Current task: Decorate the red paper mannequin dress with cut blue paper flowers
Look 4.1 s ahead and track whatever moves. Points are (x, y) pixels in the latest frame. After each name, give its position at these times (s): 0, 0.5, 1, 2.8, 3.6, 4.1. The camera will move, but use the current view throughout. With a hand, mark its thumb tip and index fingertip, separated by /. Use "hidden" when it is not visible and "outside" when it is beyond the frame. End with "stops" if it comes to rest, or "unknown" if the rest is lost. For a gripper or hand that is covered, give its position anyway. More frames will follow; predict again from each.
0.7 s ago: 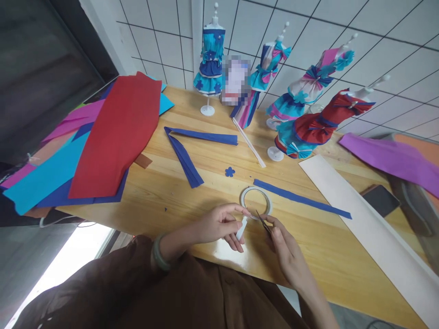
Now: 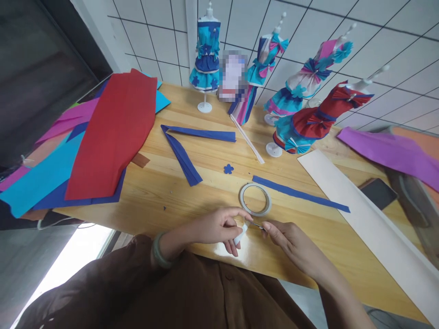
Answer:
yellow and black thread snips: (259, 228) (258, 226) (256, 228) (287, 252) (286, 220) (331, 255)
left hand: (249, 232)/(254, 222) (250, 232)/(254, 224) (248, 234)/(254, 221) (245, 210)/(260, 185) (256, 218)/(266, 213) (254, 210)/(264, 209)
right hand: (264, 226)/(267, 244) (264, 228)/(266, 244) (263, 231)/(268, 248) (290, 262)/(289, 252) (273, 213)/(267, 208) (272, 208)/(268, 210)

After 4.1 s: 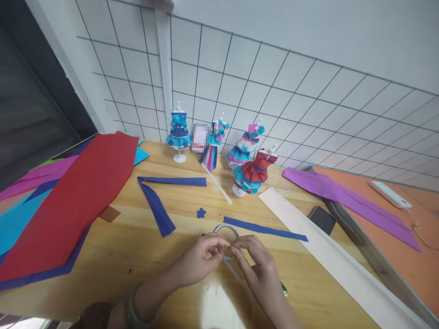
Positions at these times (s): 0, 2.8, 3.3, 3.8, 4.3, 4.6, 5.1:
yellow and black thread snips: (283, 289) hidden hidden hidden (250, 295) stops
mannequin in red paper dress: (254, 173) (226, 186) (216, 185) (218, 188) (226, 198) (228, 205) (225, 209)
left hand: (223, 255)/(232, 252) (255, 145)/(248, 145) (242, 143)/(236, 143) (246, 147)/(238, 147) (257, 156)/(247, 155) (260, 160)/(252, 161) (259, 161)/(253, 164)

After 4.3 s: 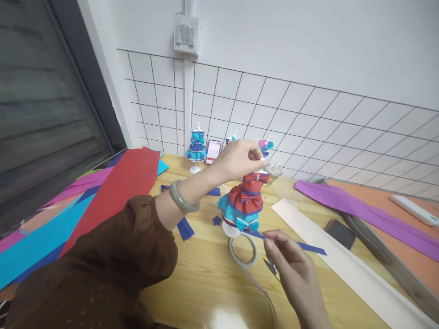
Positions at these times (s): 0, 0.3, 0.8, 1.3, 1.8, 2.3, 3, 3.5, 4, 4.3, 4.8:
mannequin in red paper dress: (244, 201) (246, 206) (244, 209) (244, 211) (244, 212) (243, 211) (239, 209) (235, 208) (229, 205) (226, 204) (224, 205)
left hand: (270, 165)/(262, 164) (273, 168)/(266, 169) (273, 169)/(267, 171) (272, 170)/(267, 173) (275, 171)/(267, 174) (269, 171)/(265, 174) (260, 167)/(256, 169) (255, 166)/(250, 170) (243, 164)/(239, 167) (240, 164)/(236, 168) (239, 166)/(235, 167)
right hand: (266, 242)/(262, 240) (269, 214)/(265, 213) (268, 205)/(262, 204) (265, 205)/(261, 204) (263, 203)/(267, 203) (262, 207)/(257, 203) (255, 217)/(255, 198) (251, 218)/(249, 198) (247, 214)/(246, 200) (253, 211)/(255, 195) (254, 207)/(254, 193)

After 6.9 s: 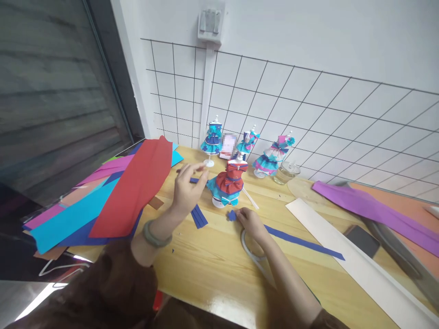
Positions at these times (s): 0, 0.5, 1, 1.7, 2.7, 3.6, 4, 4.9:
blue paper flower: (232, 216) (229, 222) (230, 225) (227, 227) (226, 226) (231, 222) (238, 218) (235, 181)
blue paper flower: hidden hidden hidden hidden (224, 226) (226, 242) stops
left hand: (209, 175)/(209, 169) (233, 226)/(230, 229) (230, 224)/(225, 223) (229, 223)/(227, 229) (226, 221)/(223, 228) (223, 215)/(223, 215) (221, 200)/(220, 204) (234, 181)/(228, 151)
right hand: (234, 212)/(236, 218) (233, 222)/(233, 222) (233, 226)/(236, 216) (233, 228)/(233, 218) (232, 226)/(233, 221) (234, 220)/(233, 221) (239, 218)/(240, 213) (239, 182)/(239, 181)

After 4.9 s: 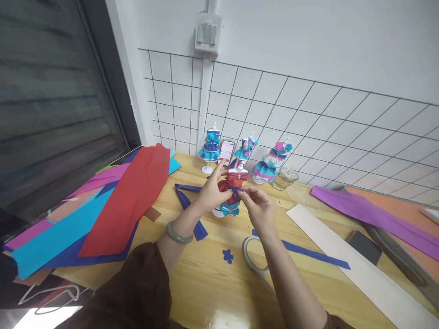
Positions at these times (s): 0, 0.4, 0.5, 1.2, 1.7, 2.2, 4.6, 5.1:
left hand: (235, 191)/(228, 160) (233, 190)/(229, 160) (234, 190)/(229, 160) (234, 189)/(231, 160) (234, 189)/(231, 160) (229, 191)/(232, 162) (280, 296)/(275, 300) (252, 306)/(258, 299)
right hand: (240, 192)/(239, 190) (239, 189)/(240, 188) (239, 188)/(240, 188) (239, 189)/(245, 187) (240, 188)/(245, 186) (260, 212)/(262, 211) (268, 312)/(258, 300) (276, 296)/(268, 300)

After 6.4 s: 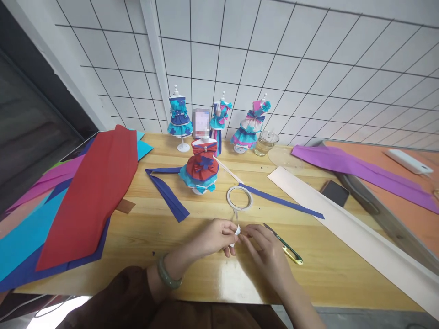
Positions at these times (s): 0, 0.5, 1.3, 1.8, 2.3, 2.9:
yellow and black thread snips: (286, 246) (286, 246) (286, 246) (286, 246) (286, 246) (273, 237)
left hand: (243, 239)/(242, 240) (242, 240)/(242, 237) (239, 235)/(242, 227) (242, 236)/(242, 231) (243, 236)/(241, 232) (241, 232)/(239, 228)
right hand: (245, 237)/(240, 234) (245, 232)/(242, 236) (245, 233)/(241, 237) (245, 233)/(240, 233) (245, 235)/(239, 230) (274, 244)/(271, 235)

